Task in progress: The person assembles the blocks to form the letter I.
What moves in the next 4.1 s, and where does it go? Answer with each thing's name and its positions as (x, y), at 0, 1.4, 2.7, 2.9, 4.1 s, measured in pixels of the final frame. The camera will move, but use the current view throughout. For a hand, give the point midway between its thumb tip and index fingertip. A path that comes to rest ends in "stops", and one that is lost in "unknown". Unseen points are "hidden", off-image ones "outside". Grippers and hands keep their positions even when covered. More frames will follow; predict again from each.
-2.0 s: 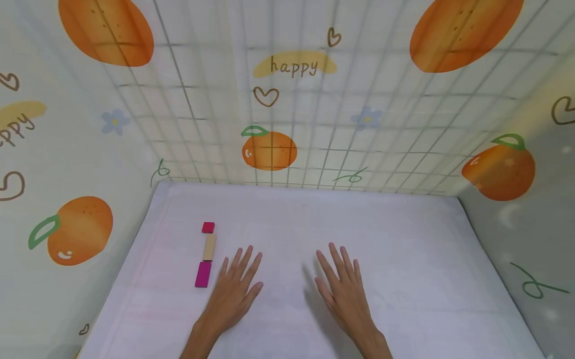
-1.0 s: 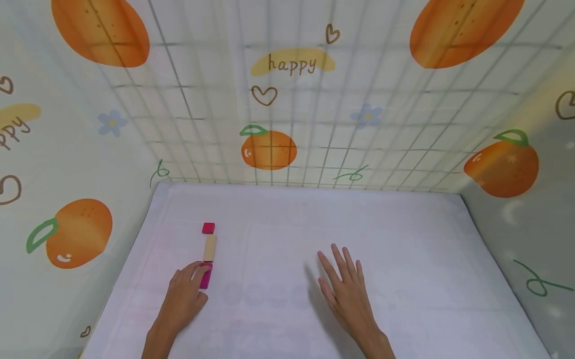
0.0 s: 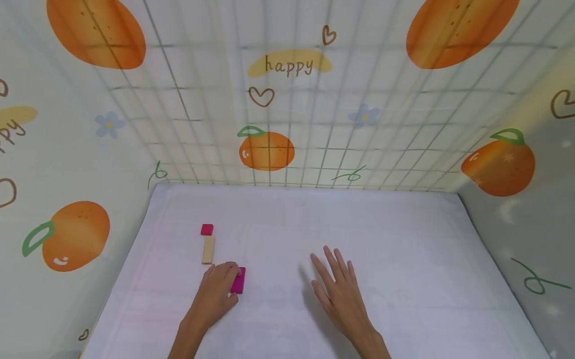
magenta rectangular block: (238, 280) (300, 290) stops
left hand: (259, 279) (315, 288) (298, 269) (266, 251) (237, 255)
right hand: (330, 265) (324, 277) (318, 289) stops

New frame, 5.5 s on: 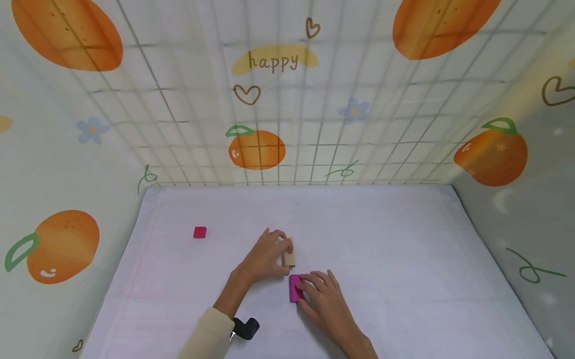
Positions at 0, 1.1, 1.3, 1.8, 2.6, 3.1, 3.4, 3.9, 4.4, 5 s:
small red square block: (199, 232) (199, 232) (199, 232) (199, 232) (199, 232) (199, 232) (200, 233) (204, 234) (231, 232) (266, 229)
left hand: (309, 257) (312, 263) (312, 263) (312, 263) (250, 228) (220, 228) (221, 231) (227, 232) (252, 231) (284, 228)

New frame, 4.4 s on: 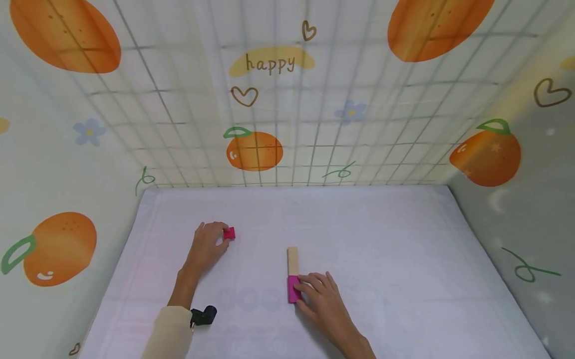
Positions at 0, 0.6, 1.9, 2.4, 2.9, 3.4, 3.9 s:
small red square block: (229, 233) (264, 230) (292, 240) stops
left hand: (250, 232) (282, 229) (308, 240) stops

